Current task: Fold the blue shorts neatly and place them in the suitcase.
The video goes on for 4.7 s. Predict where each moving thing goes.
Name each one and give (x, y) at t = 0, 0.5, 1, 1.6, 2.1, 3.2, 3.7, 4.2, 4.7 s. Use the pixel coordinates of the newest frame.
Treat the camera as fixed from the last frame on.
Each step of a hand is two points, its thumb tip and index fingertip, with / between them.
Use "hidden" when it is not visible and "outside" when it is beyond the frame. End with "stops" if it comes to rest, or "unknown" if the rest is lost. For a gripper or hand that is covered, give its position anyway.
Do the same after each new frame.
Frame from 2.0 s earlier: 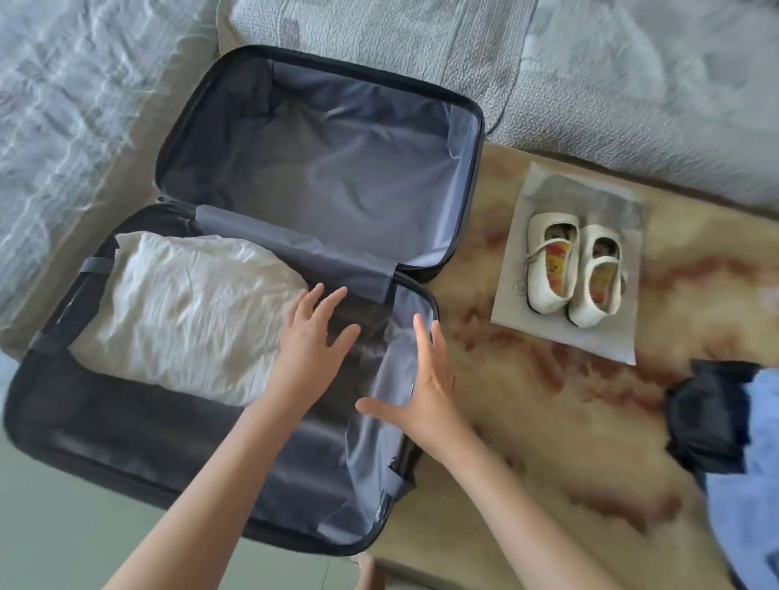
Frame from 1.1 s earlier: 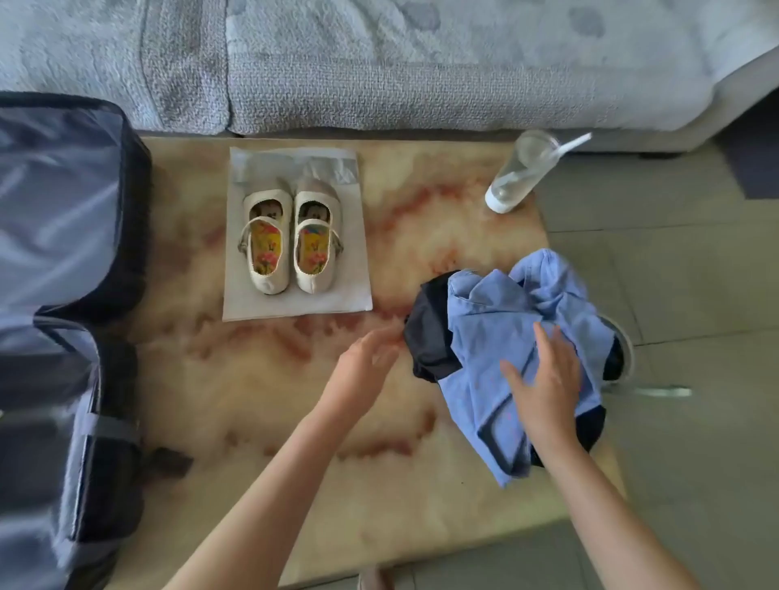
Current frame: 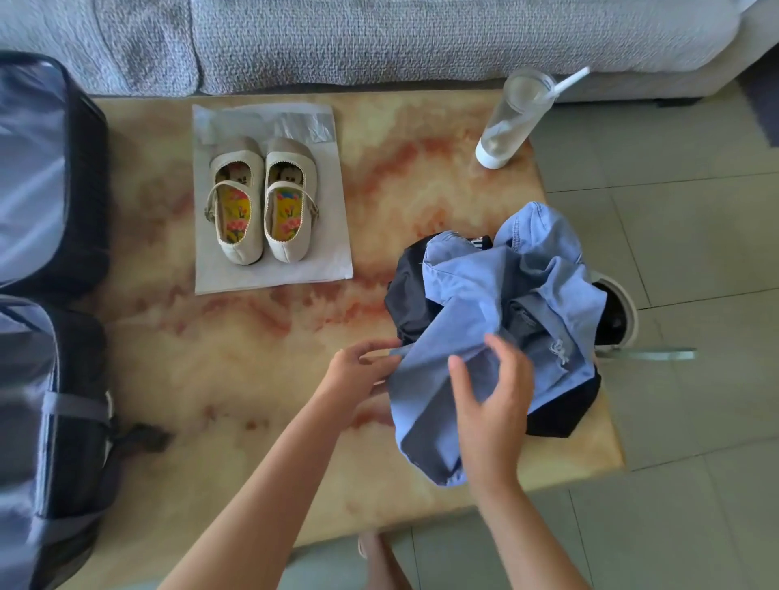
light blue denim shorts: (493, 328) (464, 340) (449, 338) (371, 366) (375, 370) (380, 402) (373, 406) (348, 382) (312, 395)
left hand: (396, 361)/(400, 351) (325, 317)/(340, 330) (368, 327)/(365, 333) (248, 381)/(252, 396) (299, 351)/(301, 352) (340, 311)/(337, 322) (342, 313)/(348, 321) (291, 242)/(301, 249) (230, 230)/(254, 223)
right hand: (453, 357)/(478, 340) (377, 394)/(374, 403) (481, 343)/(537, 323) (388, 407)/(398, 413) (380, 382)/(398, 365) (407, 337)/(426, 306) (415, 272)/(420, 262) (363, 247)/(358, 239) (270, 243)/(259, 233)

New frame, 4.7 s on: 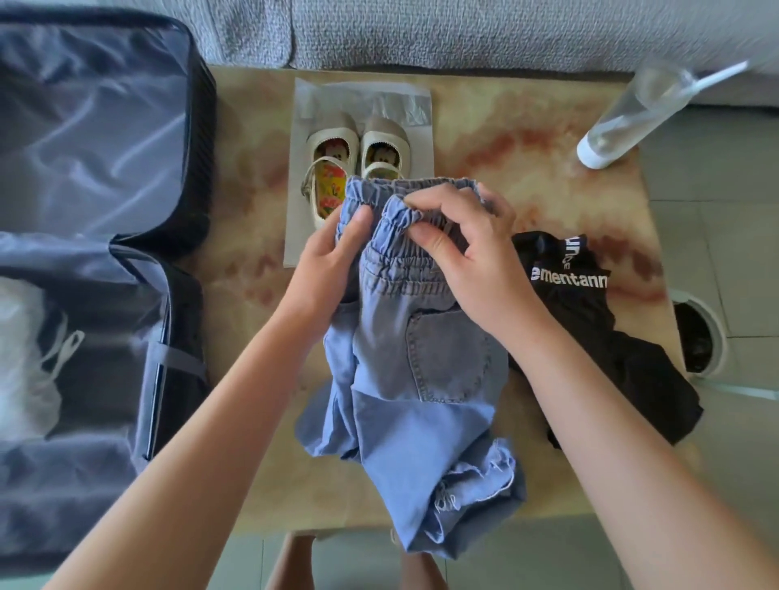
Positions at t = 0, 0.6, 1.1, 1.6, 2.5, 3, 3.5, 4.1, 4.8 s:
light blue denim shorts: (411, 383) (390, 395) (349, 391) (219, 405) (231, 408) (239, 388) (261, 395) (257, 387) (252, 391)
left hand: (370, 206)/(389, 201) (316, 272)/(322, 250) (202, 287)/(229, 266) (12, 368)/outside (53, 384)/(33, 350) (328, 384)/(339, 347) (407, 418)/(403, 341) (320, 438)/(351, 427) (340, 431)/(369, 425)
right hand: (415, 224)/(402, 212) (427, 240)/(462, 211) (324, 271)/(321, 255) (55, 275)/(108, 266) (197, 355)/(204, 315) (370, 469)/(389, 419) (453, 393)/(461, 420) (446, 388)/(471, 372) (428, 436)/(418, 419)

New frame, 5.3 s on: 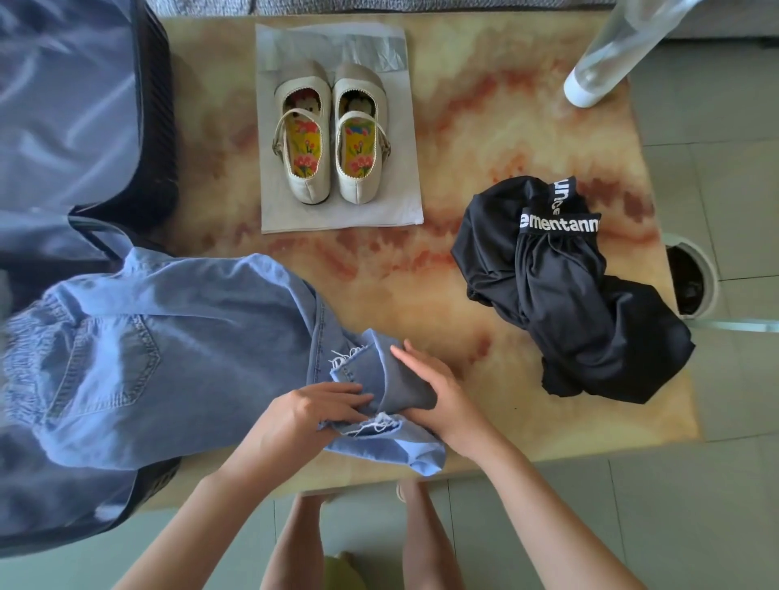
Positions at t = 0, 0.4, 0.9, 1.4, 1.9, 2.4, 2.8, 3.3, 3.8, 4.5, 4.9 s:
light blue denim shorts: (231, 365) (244, 365) (242, 361) (296, 347) (425, 343) (417, 330) (399, 323) (415, 321) (416, 305) (418, 335) (395, 337)
left hand: (336, 428)/(368, 425) (345, 437)/(361, 439) (351, 433)/(349, 421) (409, 395)/(434, 394) (707, 281)/(738, 282) (666, 265)/(687, 253) (650, 238)/(680, 228) (662, 261)/(691, 253) (647, 323)/(660, 329) (606, 329)/(644, 326) (593, 315)/(594, 271)
right hand: (396, 408)/(387, 357) (499, 320)/(513, 299) (417, 376)/(419, 366) (608, 338)/(601, 331) (672, 356)/(696, 340) (656, 313)/(632, 345) (611, 319)/(616, 322) (675, 281)/(681, 283) (600, 291)/(607, 271) (661, 241)/(634, 249) (609, 325)/(609, 304)

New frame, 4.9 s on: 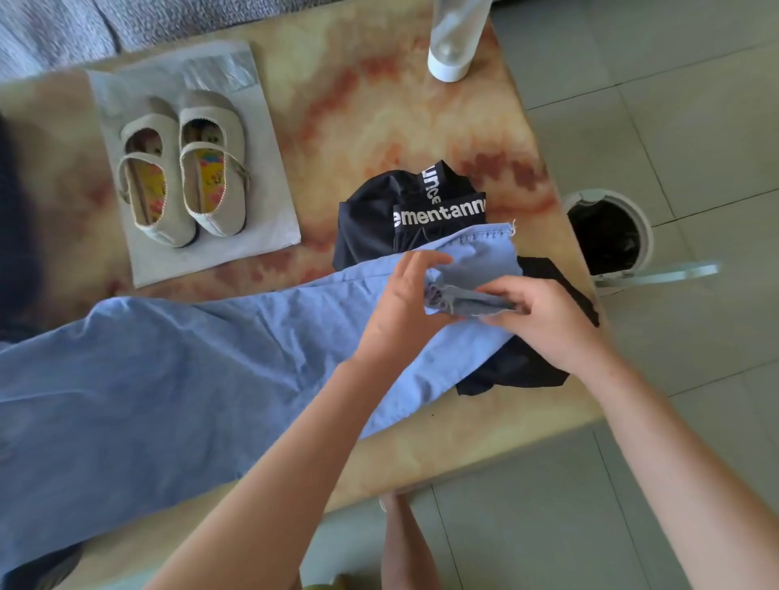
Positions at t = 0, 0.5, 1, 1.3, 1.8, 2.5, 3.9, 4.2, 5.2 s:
light blue denim shorts: (225, 389) (226, 387) (215, 396) (234, 395) (234, 396) (223, 387) (214, 374) (212, 374) (175, 366)
left hand: (459, 313)/(451, 266) (240, 304)/(240, 271) (232, 340)/(239, 343) (232, 354)/(239, 357) (200, 383)/(204, 358) (161, 329)/(159, 300) (158, 295)/(143, 321) (152, 304)/(147, 316) (273, 335)/(253, 288)
right hand: (477, 320)/(467, 300) (431, 248)/(414, 237) (398, 273)/(372, 254) (379, 223)/(386, 233) (283, 317)/(258, 300) (229, 275)/(238, 252) (337, 266)/(345, 260) (306, 274)/(318, 265) (431, 283)/(450, 254)

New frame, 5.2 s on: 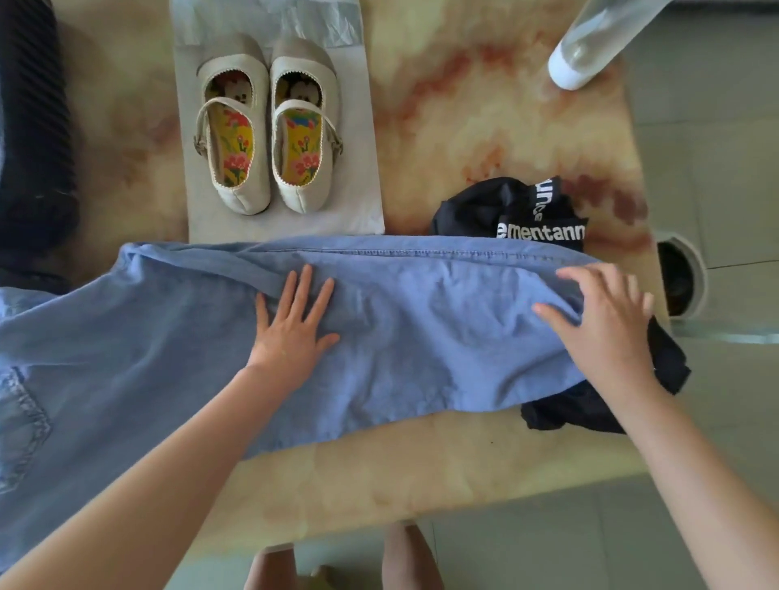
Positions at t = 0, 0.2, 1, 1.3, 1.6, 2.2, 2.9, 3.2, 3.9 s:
light blue denim shorts: (237, 353) (259, 348) (330, 339) (335, 329) (332, 321) (330, 327) (337, 346) (330, 354) (229, 389)
left hand: (337, 331)/(326, 276) (353, 310)/(346, 276) (518, 262)/(508, 261) (509, 236)/(502, 235) (498, 236)/(502, 223) (534, 256)/(542, 230) (557, 250)/(559, 245) (544, 251)/(553, 225) (397, 308)/(407, 316)
right hand: (535, 309)/(560, 282) (563, 324)/(588, 331) (650, 270)/(642, 255) (613, 251)/(609, 262) (597, 301)/(630, 315) (583, 255)/(589, 262) (618, 261)/(637, 289) (598, 300)/(600, 301) (472, 301)/(473, 239)

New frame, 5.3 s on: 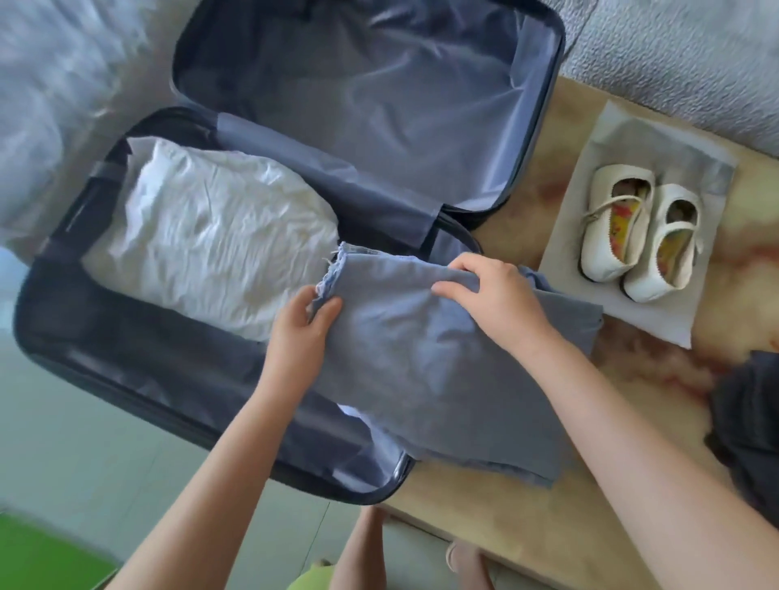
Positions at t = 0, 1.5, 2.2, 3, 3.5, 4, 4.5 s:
light blue denim shorts: (438, 365) (437, 346) (434, 354) (438, 351) (529, 358) (678, 414) (668, 443)
left hand: (337, 298)/(340, 308) (334, 362)/(336, 367) (349, 337)/(345, 326) (342, 329)/(334, 311) (407, 320)/(381, 288) (588, 342)/(540, 292) (556, 400)/(515, 363)
right hand: (433, 281)/(446, 286) (361, 354)/(378, 312) (519, 343)/(550, 315) (526, 380)/(540, 378) (651, 396)/(677, 411) outside outside

